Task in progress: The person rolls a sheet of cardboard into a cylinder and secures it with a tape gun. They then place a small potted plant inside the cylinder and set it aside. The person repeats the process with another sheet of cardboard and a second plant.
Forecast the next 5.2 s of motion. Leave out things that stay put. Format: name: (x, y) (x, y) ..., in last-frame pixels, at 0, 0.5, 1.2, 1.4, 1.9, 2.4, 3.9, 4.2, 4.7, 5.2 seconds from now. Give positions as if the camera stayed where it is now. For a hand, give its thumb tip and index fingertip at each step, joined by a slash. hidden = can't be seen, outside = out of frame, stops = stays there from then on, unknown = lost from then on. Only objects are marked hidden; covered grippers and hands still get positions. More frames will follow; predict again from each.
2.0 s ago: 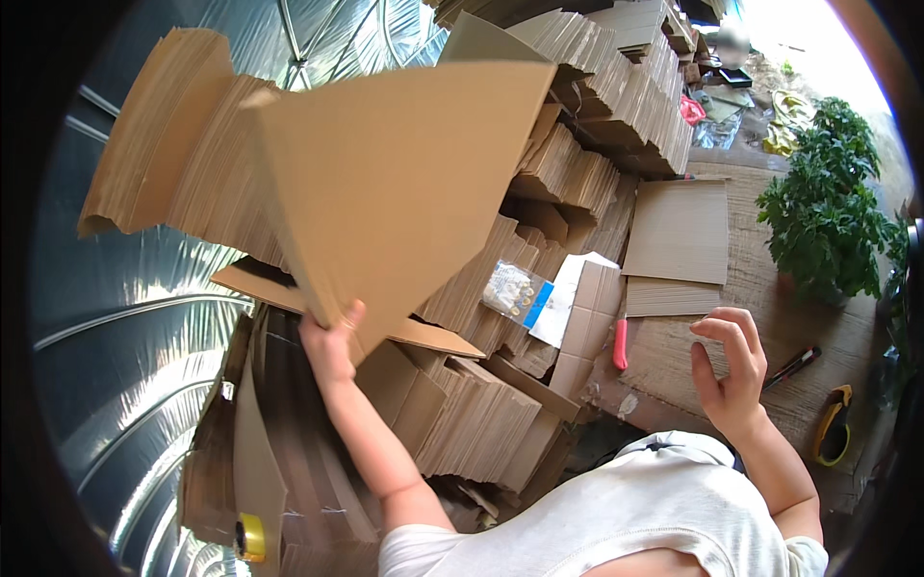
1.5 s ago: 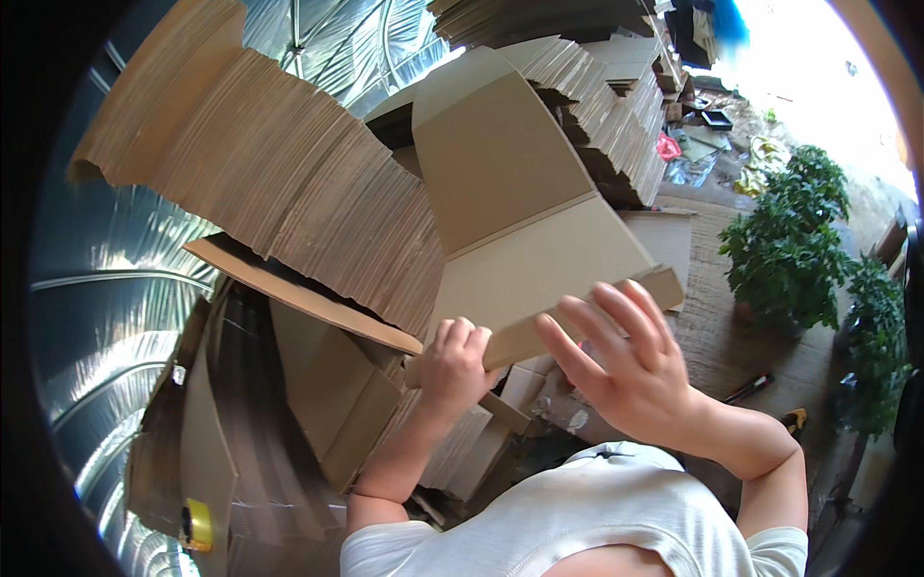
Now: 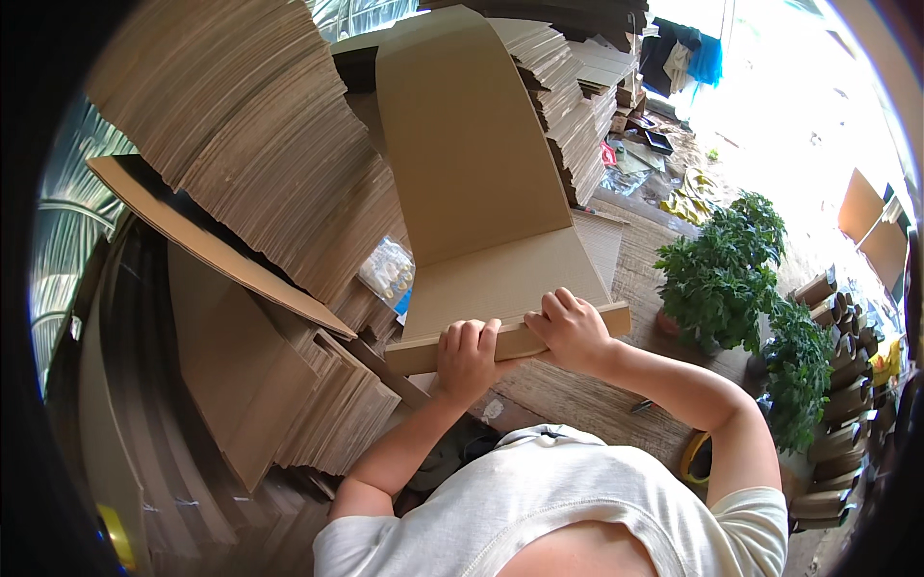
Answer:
long brown cardboard sheet: (485, 209) (478, 204) (487, 211) (491, 213) (482, 201) (481, 198) (510, 196) (509, 200) (505, 190) (515, 191)
left hand: (523, 354)/(495, 323) (521, 363)/(487, 347) (507, 365)/(513, 334) (513, 365)/(515, 347) (513, 354)/(525, 322) (508, 366)/(512, 336) (512, 390)/(527, 329) (523, 378)/(537, 333) (512, 383)/(524, 345) (507, 371)/(520, 328)
right hand: (533, 351)/(532, 318) (527, 359)/(534, 335) (547, 348)/(545, 332) (556, 363)/(551, 342) (560, 357)/(551, 332) (559, 362)/(543, 339) (559, 378)/(543, 334) (568, 363)/(562, 334) (561, 363)/(556, 337) (571, 364)/(561, 333)

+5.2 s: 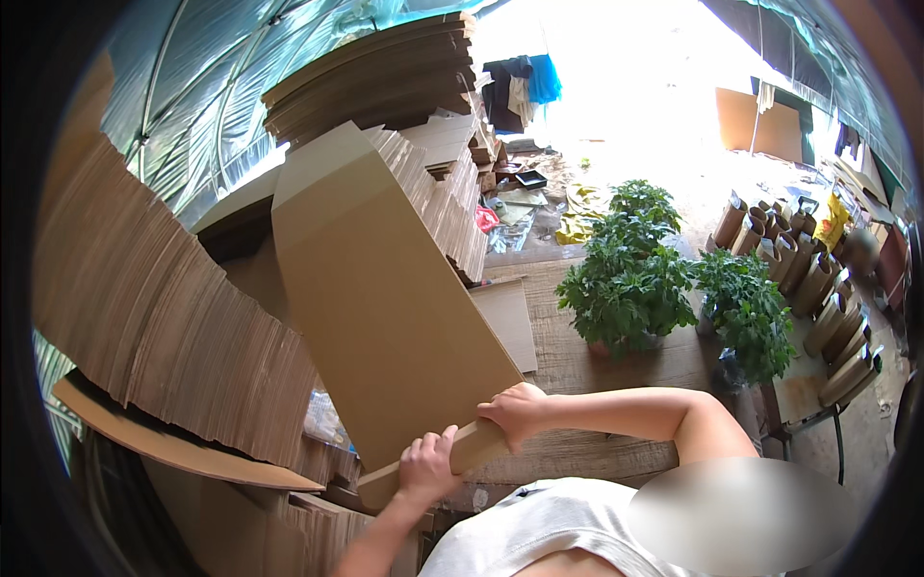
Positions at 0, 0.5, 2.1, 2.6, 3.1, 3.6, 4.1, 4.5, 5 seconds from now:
long brown cardboard sheet: (393, 314) (397, 313) (433, 329) (452, 351) (444, 351) (442, 352) (466, 357) (459, 362) (468, 388)
left hand: (461, 468)/(451, 429) (469, 474)/(460, 425) (481, 492)/(489, 440) (494, 508)/(496, 473) (503, 502)/(506, 476) (486, 500)/(499, 479) (486, 507)/(498, 462) (495, 503)/(507, 467) (474, 495)/(494, 457)
right hand: (513, 438)/(490, 416) (513, 446)/(487, 416) (544, 477)/(513, 440) (547, 486)/(525, 471) (550, 489)/(533, 464) (553, 485)/(519, 458) (551, 481)/(530, 463) (560, 483)/(537, 461) (556, 474)/(525, 443)

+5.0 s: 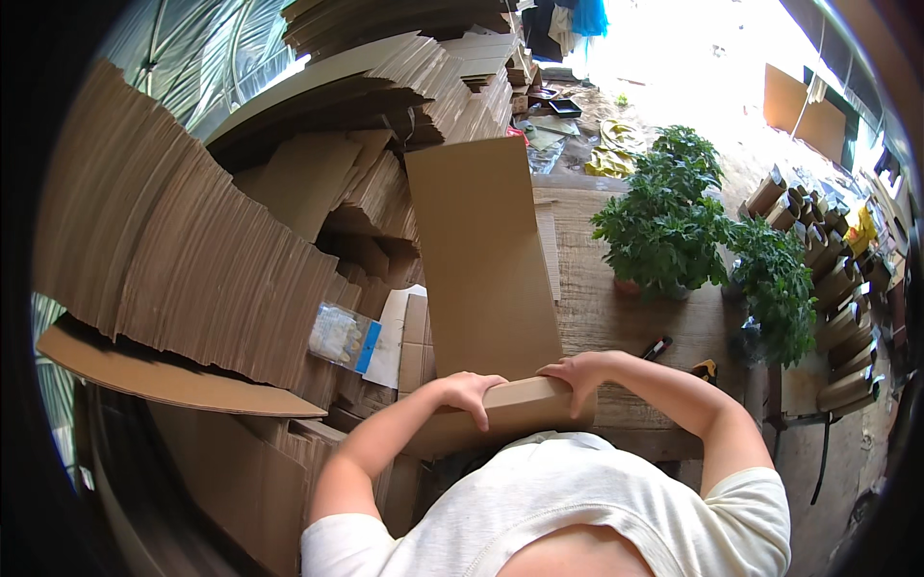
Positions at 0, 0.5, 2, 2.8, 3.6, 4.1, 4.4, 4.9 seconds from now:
long brown cardboard sheet: (488, 310) (516, 318) (523, 345) (535, 353) (536, 358) (523, 359) (525, 363) (529, 354)
left hand: (484, 430)/(507, 389) (497, 437)/(521, 385) (514, 418)/(528, 399) (515, 396)/(521, 392) (519, 427)/(527, 390) (531, 438)/(537, 414) (518, 441)/(524, 413) (523, 430)/(527, 382)
right hand: (571, 416)/(541, 377) (582, 412)/(562, 395) (597, 435)/(567, 384) (584, 389)/(571, 377) (553, 390)/(556, 393) (566, 436)/(559, 414) (568, 442)/(556, 414) (545, 411)/(557, 386)

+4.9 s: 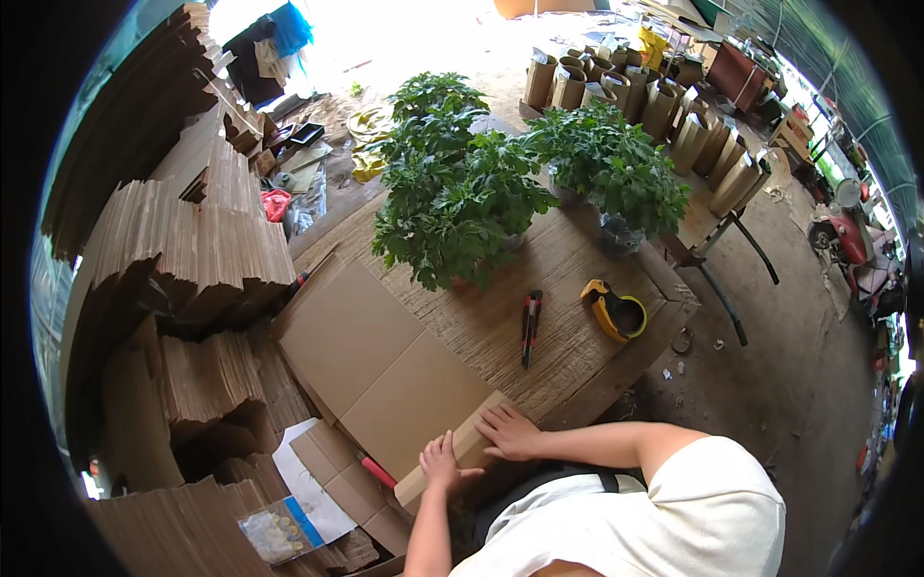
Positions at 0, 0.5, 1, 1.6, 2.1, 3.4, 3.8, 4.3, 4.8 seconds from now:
long brown cardboard sheet: (426, 411) (412, 408) (400, 399) (392, 390) (422, 414) (414, 408) (398, 388) (388, 376) (384, 369)
left hand: (483, 472)/(447, 432) (486, 463)/(444, 438) (426, 402)/(393, 381) (416, 415)/(388, 368) (455, 453)/(429, 401) (434, 414)/(398, 388) (399, 382)/(376, 377) (356, 342)/(358, 352) (350, 330)/(350, 342)
right hand: (484, 449)/(474, 420) (447, 414)/(453, 394) (430, 395)/(424, 368) (411, 336)/(423, 325) (469, 390)/(485, 386) (439, 399)/(435, 366) (394, 341)/(401, 328) (384, 330)/(399, 323) (379, 315)/(398, 312)

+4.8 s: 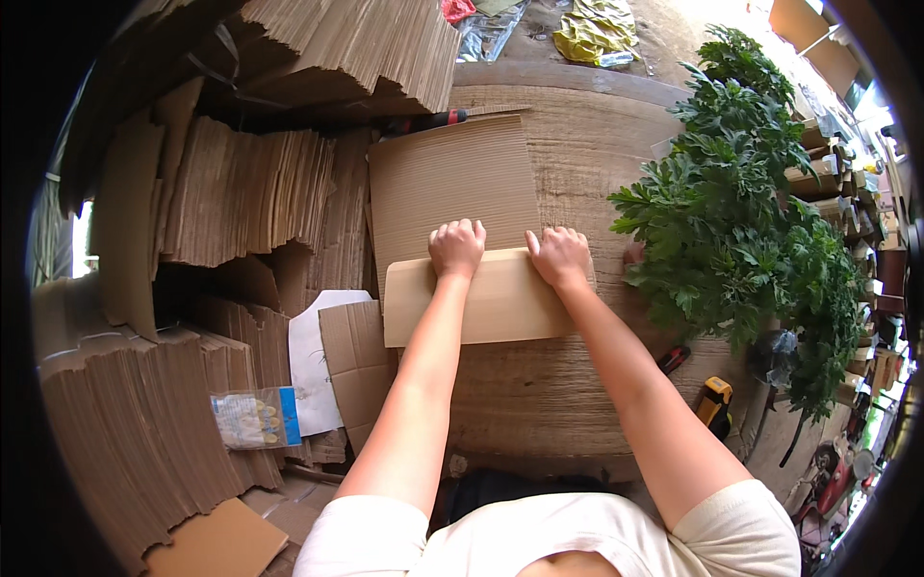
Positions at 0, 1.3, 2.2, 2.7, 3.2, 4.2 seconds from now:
long brown cardboard sheet: (488, 297) (488, 297) (497, 398) (495, 450) (502, 439) outside
left hand: (477, 224)/(467, 235) (487, 281)/(473, 256) (473, 442)/(470, 424) (392, 451)/(406, 437) (409, 470)/(417, 462) (295, 530)/(295, 487)
right hand: (527, 236)/(547, 245) (532, 235)/(547, 244) (551, 403)/(565, 379) (583, 421)/(570, 420) (602, 433)/(585, 432) outside/(739, 546)

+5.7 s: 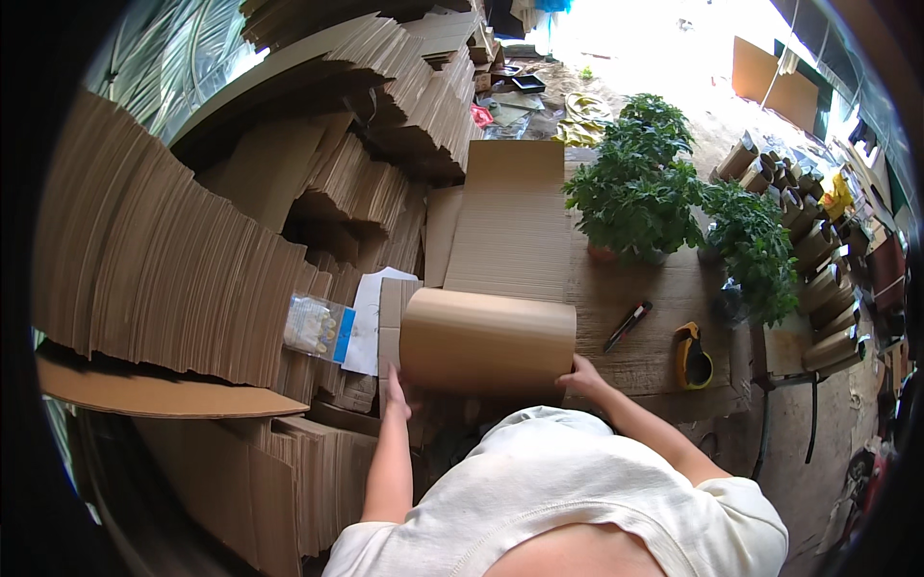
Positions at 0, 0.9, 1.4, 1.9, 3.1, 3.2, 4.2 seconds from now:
long brown cardboard sheet: (491, 329) (490, 329) (442, 315) (457, 341) (479, 338) (487, 328) (424, 360)
left hand: (390, 359)/(407, 362) (399, 377)/(412, 376) (403, 369)/(444, 358) (350, 383)/(380, 368) (343, 385)/(332, 349) (340, 385)/(329, 346) (276, 357)/(288, 335)
right hand: (551, 380)/(550, 357) (578, 356)/(565, 349) (525, 383)/(515, 367) (529, 398)/(517, 392) (547, 323)/(547, 317) (550, 314)/(551, 308) (500, 368)/(493, 374)

